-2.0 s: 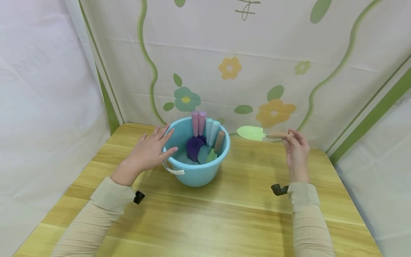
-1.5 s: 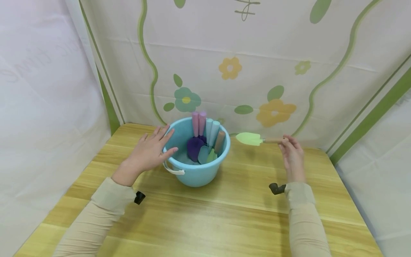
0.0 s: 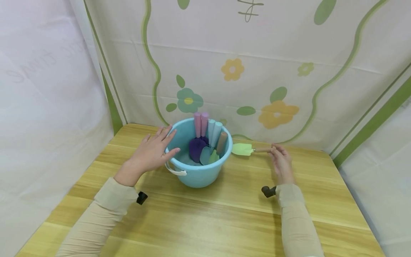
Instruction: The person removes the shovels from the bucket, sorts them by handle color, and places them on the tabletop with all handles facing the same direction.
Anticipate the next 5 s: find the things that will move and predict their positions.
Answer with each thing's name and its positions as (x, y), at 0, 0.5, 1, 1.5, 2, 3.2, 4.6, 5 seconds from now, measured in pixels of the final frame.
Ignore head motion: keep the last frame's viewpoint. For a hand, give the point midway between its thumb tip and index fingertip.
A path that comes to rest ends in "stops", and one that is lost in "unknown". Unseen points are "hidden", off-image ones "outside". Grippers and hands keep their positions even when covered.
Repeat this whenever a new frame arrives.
right hand: (273, 146) (271, 147) (274, 147) (272, 148) (271, 150) (285, 147) (267, 121) (252, 120)

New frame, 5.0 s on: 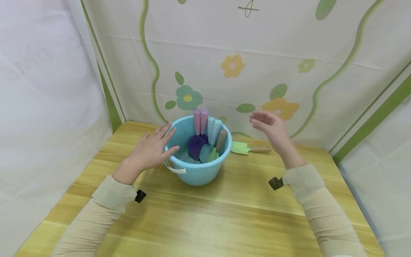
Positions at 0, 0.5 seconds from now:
right hand: (252, 118) (232, 125)

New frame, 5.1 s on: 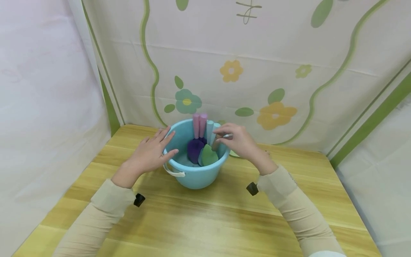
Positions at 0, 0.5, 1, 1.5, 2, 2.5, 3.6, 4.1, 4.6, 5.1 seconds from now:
wide green shovel with wooden handle: (213, 148) (216, 144) (220, 139) (224, 135) (230, 129) (239, 124) (270, 119) (283, 126) (294, 130) (301, 137)
right hand: (215, 137) (221, 131) (227, 126) (233, 121) (244, 115) (259, 109) (300, 108) (315, 116) (327, 122) (334, 130)

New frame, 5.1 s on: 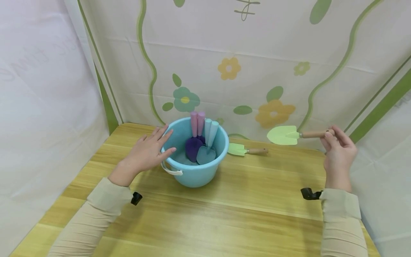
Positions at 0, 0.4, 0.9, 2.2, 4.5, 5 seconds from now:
wide green shovel with wooden handle: (299, 135) (302, 141) (303, 145) (298, 156) hidden (294, 160)
right hand: (332, 129) (336, 135) (335, 142) (325, 152) unknown

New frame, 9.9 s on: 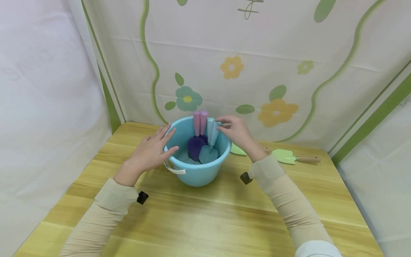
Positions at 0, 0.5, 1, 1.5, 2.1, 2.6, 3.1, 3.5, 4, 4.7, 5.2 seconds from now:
light blue square-blade shovel: (213, 142) (212, 142) (213, 145) (212, 146) (213, 143) (215, 140) (218, 134) (223, 131) (233, 124) (255, 115) (267, 117)
right hand: (216, 124) (215, 124) (213, 128) (211, 131) (213, 128) (220, 123) (228, 118) (239, 113) (254, 107) (280, 102) (294, 106)

